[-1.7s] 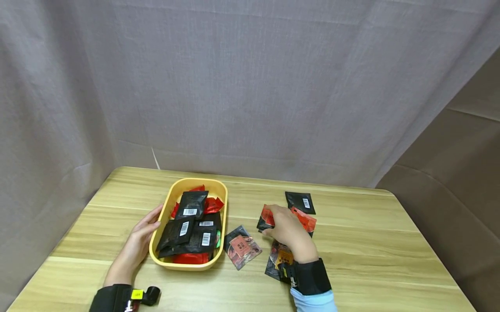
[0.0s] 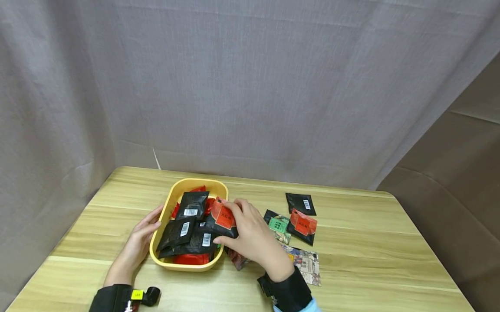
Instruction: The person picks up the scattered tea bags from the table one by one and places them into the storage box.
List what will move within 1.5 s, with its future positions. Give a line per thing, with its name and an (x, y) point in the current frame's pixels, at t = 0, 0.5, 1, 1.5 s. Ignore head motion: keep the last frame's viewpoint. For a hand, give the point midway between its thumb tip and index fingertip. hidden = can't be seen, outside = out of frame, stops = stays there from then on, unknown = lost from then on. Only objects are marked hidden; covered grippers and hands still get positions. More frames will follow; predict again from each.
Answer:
red and black tea bag: (221, 218) (198, 234) (198, 236) (202, 235)
right hand: (227, 220) (203, 237) (202, 241) (214, 226)

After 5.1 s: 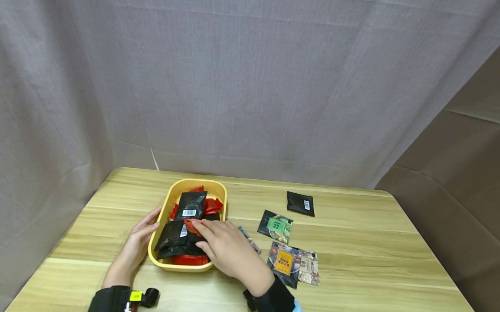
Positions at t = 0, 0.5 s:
right hand: (203, 231) (220, 222)

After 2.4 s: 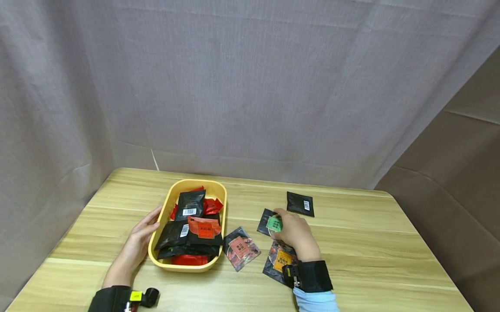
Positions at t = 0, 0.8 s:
green-label tea bag: (271, 224) (259, 203)
right hand: (281, 221) (270, 201)

